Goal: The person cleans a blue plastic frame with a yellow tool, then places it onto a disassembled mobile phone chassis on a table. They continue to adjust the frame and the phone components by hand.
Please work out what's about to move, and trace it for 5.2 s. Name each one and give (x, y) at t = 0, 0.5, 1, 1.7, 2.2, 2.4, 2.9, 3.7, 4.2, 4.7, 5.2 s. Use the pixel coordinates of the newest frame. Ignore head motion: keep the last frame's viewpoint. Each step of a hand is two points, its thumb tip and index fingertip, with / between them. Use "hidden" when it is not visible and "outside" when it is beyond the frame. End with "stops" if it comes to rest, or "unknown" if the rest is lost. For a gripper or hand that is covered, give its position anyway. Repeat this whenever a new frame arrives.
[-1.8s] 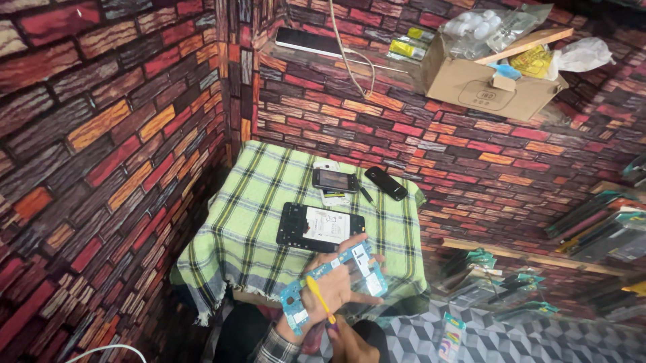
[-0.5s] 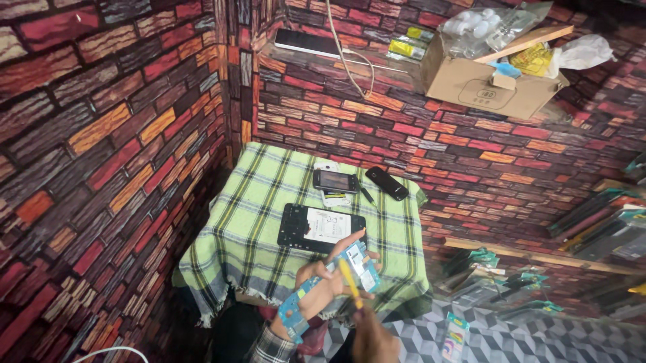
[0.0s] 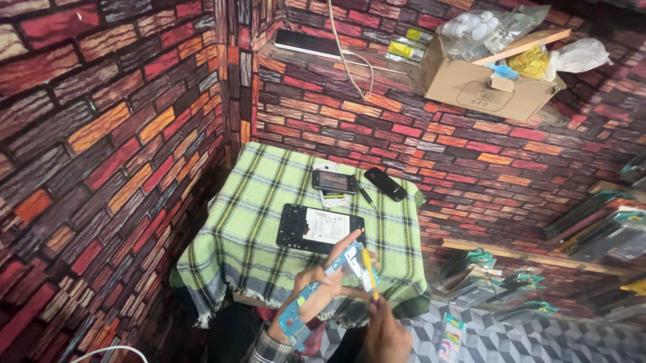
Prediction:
blue U-shaped circuit board frame: (323, 276) (314, 276) (313, 278) (301, 272) (294, 273) (315, 289) (309, 289) (243, 270) (302, 298) (331, 316) (354, 316)
yellow and purple toothbrush: (374, 292) (374, 307) (371, 300) (366, 301) (378, 310) (370, 304) (367, 302) (393, 305) (372, 315) (406, 302) (420, 326)
left hand: (323, 279)/(358, 231) (314, 275)/(350, 229) (310, 276)/(351, 233) (299, 273)/(335, 227) (292, 277)/(332, 229) (312, 289)/(354, 245) (311, 288)/(349, 243) (243, 270)/(274, 214) (307, 312)/(309, 244) (334, 328)/(348, 278) (341, 315)/(340, 306)
right hand: (375, 307)/(379, 296) (370, 320)/(377, 306) (369, 316)/(378, 301) (368, 316)/(374, 303) (380, 322)/(385, 309) (370, 320)/(378, 307) (370, 319)/(373, 305) (394, 319)/(397, 307) (364, 322)/(363, 308) (381, 307)/(376, 306) (385, 318)/(388, 312)

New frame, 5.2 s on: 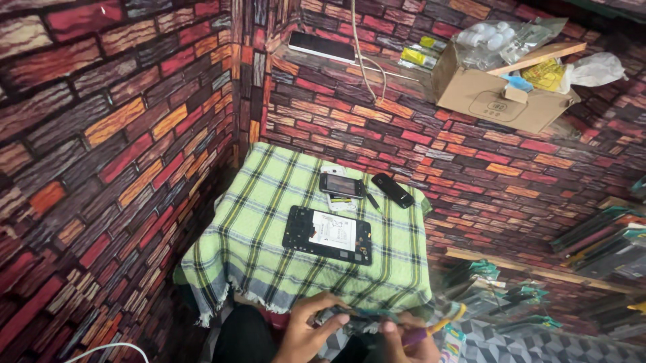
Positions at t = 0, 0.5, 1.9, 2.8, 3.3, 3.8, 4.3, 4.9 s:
blue U-shaped circuit board frame: (358, 321) (321, 284) (348, 264) (332, 278) (326, 274) stops
yellow and purple toothbrush: (424, 334) (419, 333) (384, 353) (397, 280) (385, 276) (384, 270) (384, 271) (381, 277)
left hand: (345, 319)/(345, 310) (330, 335)/(334, 326) (332, 298)/(333, 283) (293, 241)/(292, 230) (287, 246)/(286, 231) (309, 271)/(296, 236) (306, 277)/(302, 247) (300, 278)/(296, 254)
right hand: (388, 324)/(392, 318) (391, 343)/(389, 308) (343, 330)/(345, 304) (367, 294)/(378, 267) (364, 285)/(373, 265) stops

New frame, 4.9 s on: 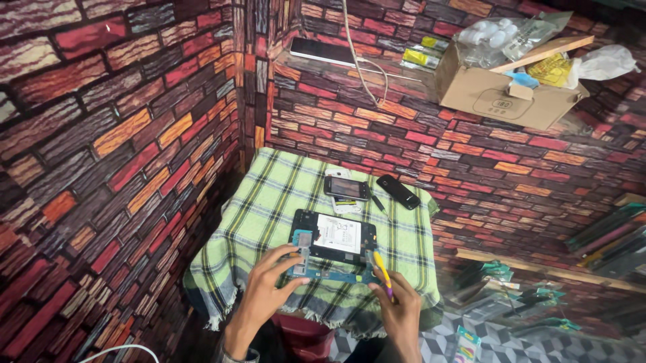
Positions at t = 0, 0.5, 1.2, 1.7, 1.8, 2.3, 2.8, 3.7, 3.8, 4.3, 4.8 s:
blue U-shaped circuit board frame: (332, 274) (332, 270) (334, 261) (336, 261) (336, 260) (335, 259) (333, 256) stops
yellow and purple toothbrush: (388, 281) (386, 282) (375, 268) (376, 267) (377, 265) (372, 260) stops
left hand: (306, 282)/(302, 258) (304, 276)/(305, 258) (309, 266)/(307, 246) (311, 262)/(310, 242) (311, 262)/(310, 241) (311, 262)/(310, 239) (305, 268)/(301, 221) (307, 256)/(306, 218) (307, 255)/(304, 219) (304, 260)/(304, 217) (296, 264)/(300, 212)
right hand: (369, 286)/(377, 267) (371, 284)/(377, 267) (372, 271)/(375, 263) (374, 271)/(378, 262) (375, 273)/(379, 262) (373, 267)/(379, 260) (372, 265)/(379, 259) (367, 268)/(375, 259) stops

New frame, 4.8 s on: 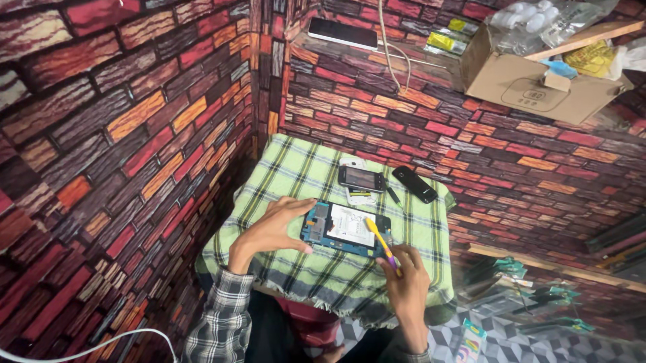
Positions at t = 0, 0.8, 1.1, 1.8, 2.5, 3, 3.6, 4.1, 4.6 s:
left hand: (309, 253)/(315, 201) (316, 237)/(316, 219) (315, 237)/(316, 212) (318, 246)/(317, 211) (320, 252)/(319, 205) (319, 250)/(320, 205) (321, 247)/(319, 209) (323, 246)/(321, 207) (325, 245)/(321, 204)

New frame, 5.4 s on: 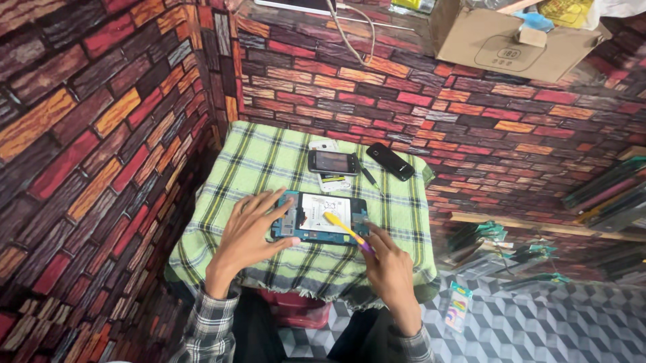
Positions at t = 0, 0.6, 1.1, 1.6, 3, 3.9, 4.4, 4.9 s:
blue U-shaped circuit board frame: (320, 236) (305, 241) (309, 244) (313, 245) (312, 245) (315, 247) (314, 248) (299, 256)
yellow and purple toothbrush: (359, 240) (353, 227) (416, 183) (413, 155) (397, 218) (431, 211) (401, 217) (404, 205)
left hand: (297, 245)/(290, 201) (296, 244)/(287, 200) (299, 245)/(289, 200) (298, 244)/(289, 201) (300, 245)/(290, 201) (299, 246)/(289, 201) (301, 245)/(290, 197) (310, 257)/(304, 255)
right hand: (363, 249)/(366, 242) (357, 245)/(354, 222) (404, 201)/(396, 197) (405, 162)/(395, 167) (386, 226)/(388, 227) (411, 215)/(408, 217) (382, 226)/(383, 227) (387, 214)/(389, 219)

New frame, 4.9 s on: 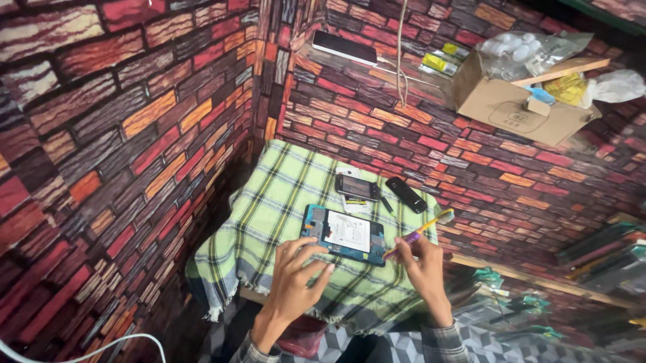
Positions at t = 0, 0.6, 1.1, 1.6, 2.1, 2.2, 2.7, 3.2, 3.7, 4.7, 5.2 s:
blue U-shaped circuit board frame: (341, 251) (341, 251) (341, 251) (341, 251) (355, 254) (355, 251) (360, 241) (357, 241) (357, 244) stops
yellow and purple toothbrush: (415, 235) (387, 200) (296, 182) (292, 187) stops
left hand: (330, 270)/(324, 268) (304, 247)/(302, 239) (306, 249)/(302, 228) (312, 249)/(308, 223) (321, 241)/(318, 218) (320, 243)/(317, 218) (319, 251)/(317, 220) (321, 254)/(315, 219) (322, 256)/(317, 221) (328, 255)/(319, 224) (329, 254)/(318, 228)
right hand: (399, 241)/(400, 247) (375, 207)/(379, 217) (284, 185)/(293, 197) (353, 214)/(355, 208) (377, 264)/(381, 240) (376, 264)/(380, 241) (377, 265)/(380, 240) (375, 268)/(379, 244) (374, 269)/(380, 252) (379, 268)/(384, 251) (380, 269)/(384, 262)

